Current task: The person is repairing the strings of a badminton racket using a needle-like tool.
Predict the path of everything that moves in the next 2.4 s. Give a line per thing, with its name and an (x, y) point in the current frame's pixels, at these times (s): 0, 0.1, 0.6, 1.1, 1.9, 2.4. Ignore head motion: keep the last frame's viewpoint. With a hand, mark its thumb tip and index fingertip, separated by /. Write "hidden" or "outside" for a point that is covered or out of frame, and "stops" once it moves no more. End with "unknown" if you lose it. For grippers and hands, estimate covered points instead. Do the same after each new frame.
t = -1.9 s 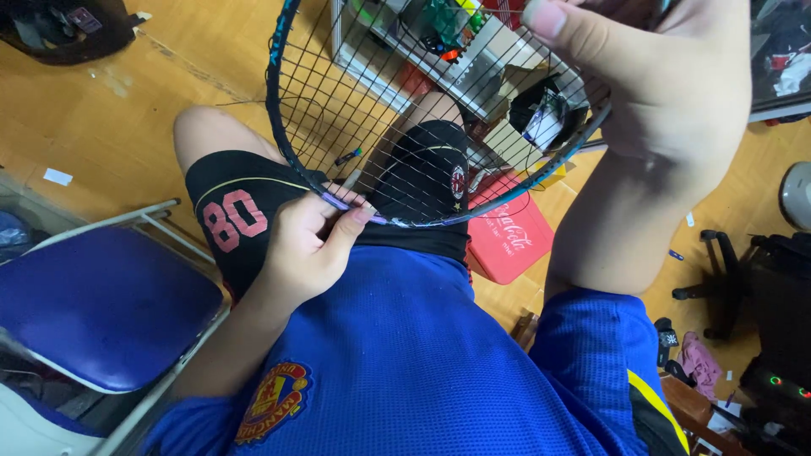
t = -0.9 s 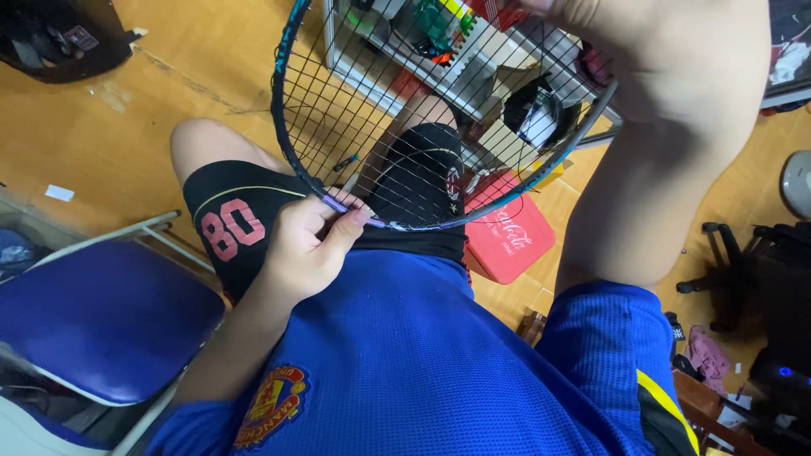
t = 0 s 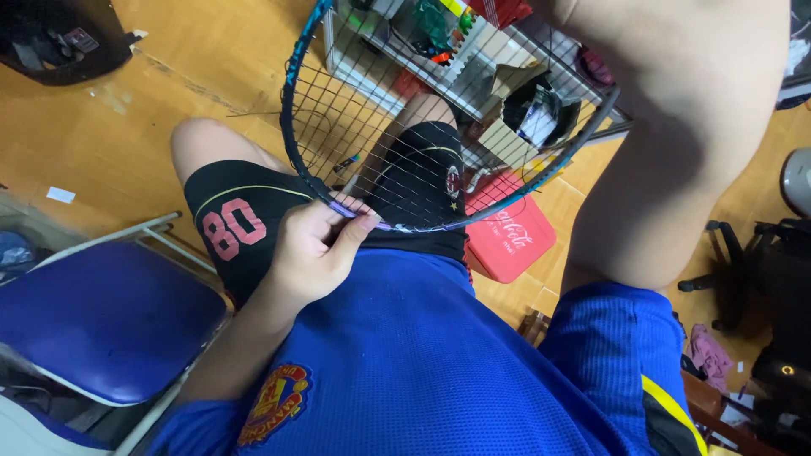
blue and purple badminton racket: (441, 99) (443, 100) (459, 100) (463, 101) (457, 96) (458, 94)
right hand: (548, 15)/outside (543, 30)/(552, 4) (595, 141)/(595, 126) (621, 149)/(621, 134) (632, 144)/(624, 130) (636, 152)/(627, 139)

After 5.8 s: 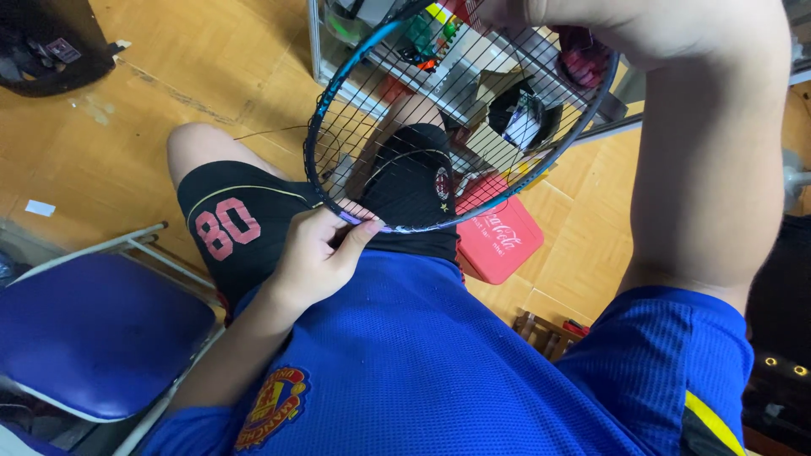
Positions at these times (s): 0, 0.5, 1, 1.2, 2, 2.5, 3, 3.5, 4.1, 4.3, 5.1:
blue and purple badminton racket: (456, 111) (461, 114) (466, 128) (464, 129) (460, 136) (459, 131) (460, 132) (465, 147) (466, 156) (474, 158) (490, 183)
loose black racket string: hidden hidden (483, 68) (477, 62) (501, 77) (481, 54) (458, 60) (468, 71) (494, 96) (499, 97) (482, 145)
left hand: (376, 225)/(372, 222) (379, 229)/(376, 227) (379, 232)/(379, 232) (378, 229)/(378, 233) (379, 227)/(380, 232) (379, 225)/(379, 226) (379, 229)/(379, 229) (370, 232)/(365, 235) (370, 227)/(367, 229) (378, 231)/(373, 239) (448, 156)/(454, 133)

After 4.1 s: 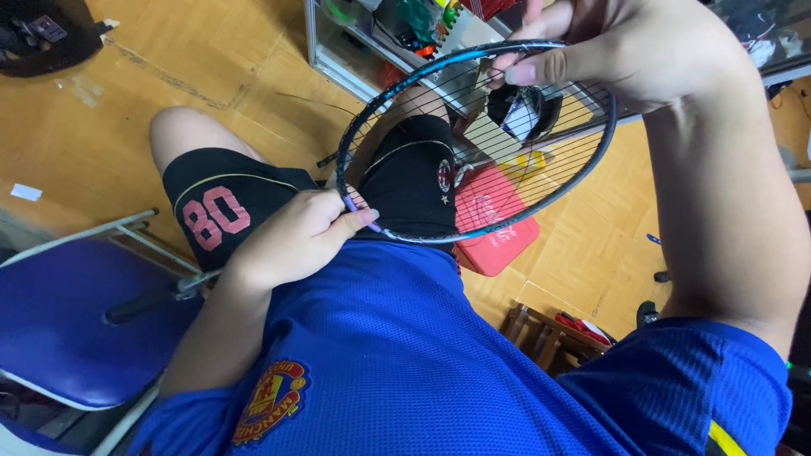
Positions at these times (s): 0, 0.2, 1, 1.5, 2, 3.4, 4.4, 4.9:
blue and purple badminton racket: (471, 142) (479, 145) (498, 170) (484, 186) (454, 187) (453, 148) (455, 146) (475, 142)
loose black racket string: (502, 80) (507, 80) (491, 130) (460, 150) (435, 131) (417, 129) (427, 129) (434, 147)
left hand: (371, 214)/(368, 216) (379, 218)/(373, 226) (455, 140)/(463, 117) (425, 131)/(428, 125) (421, 133)/(417, 115) (372, 142)/(367, 99) (380, 143)/(378, 99) (412, 166)/(415, 122)
right hand: (525, 70)/(512, 48) (530, 72)/(514, 49) (517, 124)/(508, 78) (488, 170)/(474, 124) (467, 155)/(462, 138) (428, 155)/(439, 142) (433, 150)/(446, 138) (443, 146)/(475, 109)

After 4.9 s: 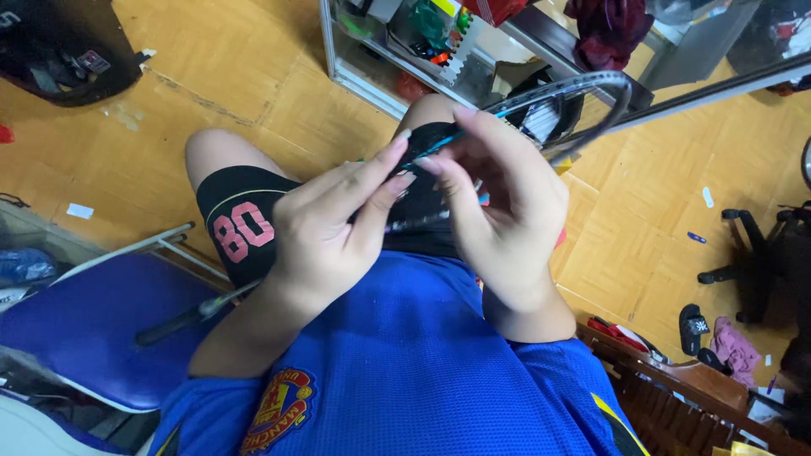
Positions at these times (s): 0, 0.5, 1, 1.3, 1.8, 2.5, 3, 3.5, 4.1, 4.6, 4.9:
blue and purple badminton racket: (463, 152) (488, 114) (501, 93) (438, 46) (438, 47) (332, 47) (408, 63) (283, 31) (377, 58) (381, 56) (425, 80)
loose black racket string: (421, 160) (434, 156) (486, 198) (567, 166) (525, 150) (701, 204) (464, 173) (621, 184) (502, 172) (614, 152) (493, 189)
left hand: (403, 178)/(400, 135) (429, 206)/(420, 156) (395, 222)/(362, 113) (385, 192)/(297, 80) (402, 207)/(267, 68) (340, 177)/(170, 65) (391, 207)/(255, 93) (323, 178)/(137, 92) (370, 210)/(220, 98) (380, 204)/(241, 98) (397, 224)/(269, 110)
right hand: (430, 158)/(459, 120) (446, 157)/(451, 152) (495, 194)/(502, 191) (614, 172)/(607, 170) (553, 162)/(544, 157) (744, 200)/(708, 216) (477, 172)/(468, 180) (655, 171)/(647, 181) (506, 175)/(506, 183) (610, 167)/(617, 155) (500, 190)/(500, 193)

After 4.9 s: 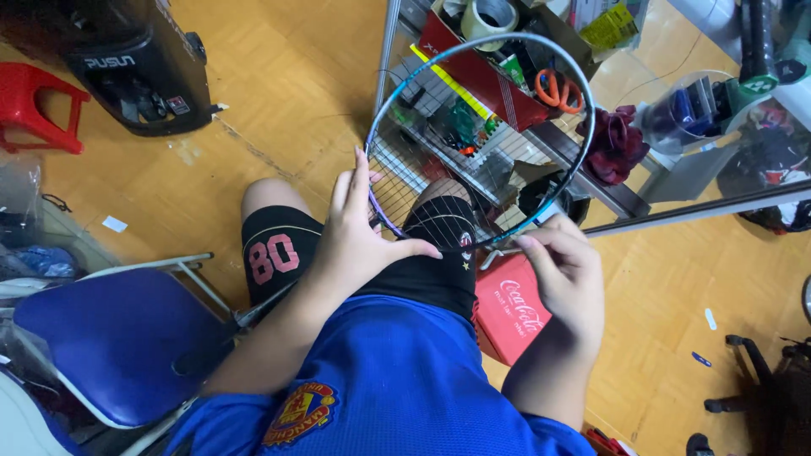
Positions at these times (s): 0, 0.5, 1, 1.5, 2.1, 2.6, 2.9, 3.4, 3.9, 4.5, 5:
blue and purple badminton racket: (475, 142) (429, 168) (454, 158) (429, 152) (385, 115) (425, 127) (368, 117) (431, 137) (374, 115) (380, 112) (445, 147)
loose black racket string: (517, 237) (666, 248) (522, 233) (557, 234) (638, 232) (475, 213) (593, 216) (479, 224) (599, 214) (494, 190) (502, 202)
left hand: (433, 253)/(354, 146) (407, 255)/(334, 160) (428, 256)/(347, 165) (408, 250)/(330, 155) (382, 223)/(285, 139) (402, 237)/(313, 137) (368, 225)/(268, 142) (407, 244)/(319, 151) (375, 219)/(272, 145) (376, 213)/(277, 135) (423, 240)/(339, 155)
right hand: (522, 238)/(522, 241) (676, 247)/(664, 252) (529, 235)/(528, 242) (562, 237)/(558, 233) (647, 229)/(630, 238) (480, 217)/(472, 229) (601, 211)/(584, 230) (493, 224)/(490, 217) (598, 207)/(592, 216) (499, 188)/(495, 197) (502, 198)/(500, 197)

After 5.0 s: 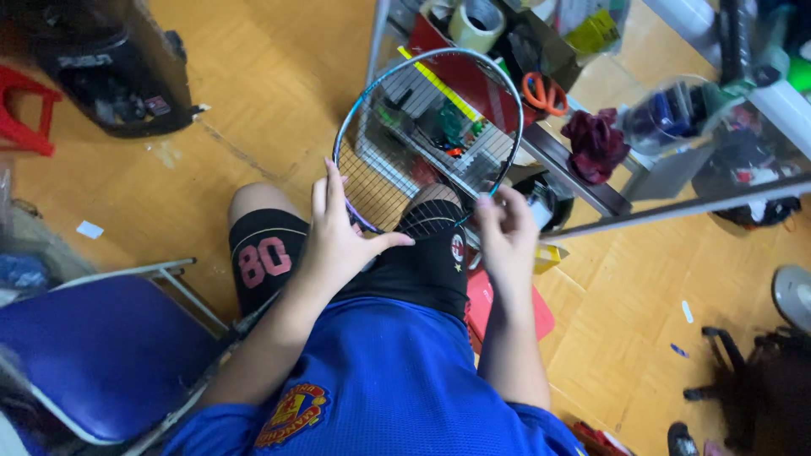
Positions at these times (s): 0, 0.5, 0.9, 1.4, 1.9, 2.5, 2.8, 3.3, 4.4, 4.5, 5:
blue and purple badminton racket: (426, 146) (419, 136) (428, 122) (411, 116) (381, 118) (361, 122) (363, 127) (372, 131) (371, 133) (369, 133) (357, 130)
loose black racket string: (484, 199) (483, 198) (523, 190) (524, 179) (588, 169) (511, 169) (482, 176) (475, 198) (475, 194) (471, 191) (478, 178)
left hand: (406, 240)/(318, 155) (393, 227)/(314, 160) (365, 207)/(364, 175) (335, 174)/(342, 191) (310, 175)/(324, 198) (299, 167)/(312, 194) (299, 168)/(314, 199) (301, 171)/(317, 204) (299, 172)/(311, 202) stops
right hand: (484, 195)/(482, 194) (480, 199)/(473, 219) (537, 191)/(520, 207) (536, 180)/(514, 199) (621, 171)/(579, 161) (507, 173)/(515, 144) (491, 184)/(494, 180) (488, 201)/(488, 200) (491, 196)/(488, 190) (485, 194)/(484, 193) (480, 185)/(492, 177)

